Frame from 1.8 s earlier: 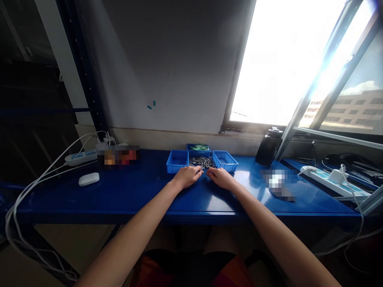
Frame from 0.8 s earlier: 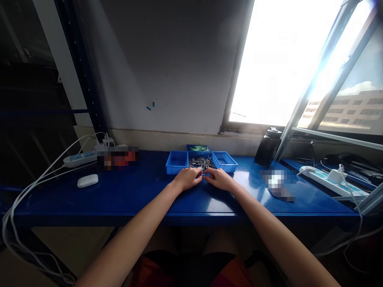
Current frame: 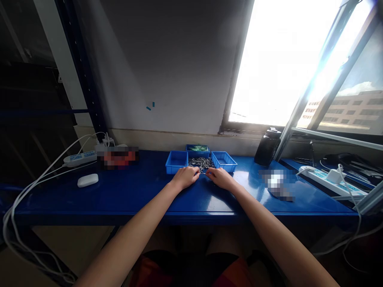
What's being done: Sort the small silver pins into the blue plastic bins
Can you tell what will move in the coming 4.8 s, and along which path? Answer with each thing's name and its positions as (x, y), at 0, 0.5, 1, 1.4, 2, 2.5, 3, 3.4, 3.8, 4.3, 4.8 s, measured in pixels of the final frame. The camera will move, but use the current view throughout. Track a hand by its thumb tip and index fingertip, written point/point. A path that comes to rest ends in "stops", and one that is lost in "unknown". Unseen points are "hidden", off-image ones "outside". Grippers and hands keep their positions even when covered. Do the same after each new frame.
left hand: (200, 174)/(198, 175) (201, 174)/(197, 175) (199, 175)/(198, 175) (199, 175)/(198, 175) (201, 176)/(200, 176) (204, 174)/(204, 174) (204, 174)/(204, 173) (200, 174)/(198, 174) (201, 177)/(200, 177) (202, 173)/(202, 173) (203, 176)/(206, 175)

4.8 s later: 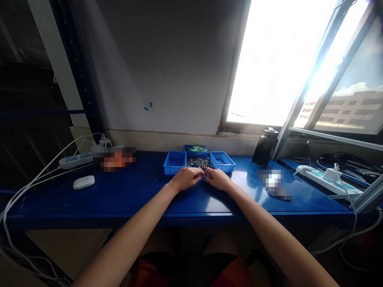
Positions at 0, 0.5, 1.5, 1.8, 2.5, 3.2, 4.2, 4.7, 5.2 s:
small bunch of silver pins: (205, 171) (205, 170) (205, 171) (204, 171) (205, 172) (203, 170) (201, 170) (218, 162) hidden
left hand: (201, 177)/(204, 176) (198, 175)/(196, 175) (198, 172)/(195, 175) (198, 171)/(195, 175) (205, 177)/(206, 173) (200, 176)/(199, 176) (199, 170)/(197, 172) (198, 172)/(196, 174) (199, 174)/(195, 177)
right hand: (206, 178)/(207, 176) (206, 172)/(206, 174) (205, 173)/(207, 177) (205, 173)/(208, 178) (205, 176)/(205, 179) (205, 172)/(203, 171) (205, 177)/(200, 175) (218, 165)/(219, 157) (219, 165)/(219, 160)

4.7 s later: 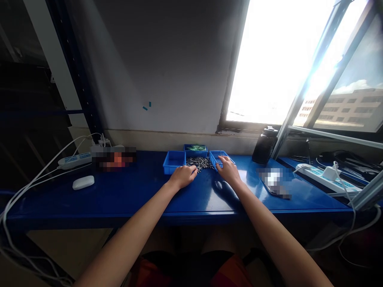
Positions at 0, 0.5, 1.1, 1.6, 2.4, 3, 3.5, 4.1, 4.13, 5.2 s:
right hand: (217, 164)/(218, 156) (218, 164)/(218, 159) (209, 172)/(210, 172) (204, 177)/(200, 169) (202, 177)/(199, 176) (202, 178)/(201, 177) (204, 177)/(202, 176) (203, 177)/(202, 179) (203, 177)/(202, 178) (204, 174)/(202, 174)

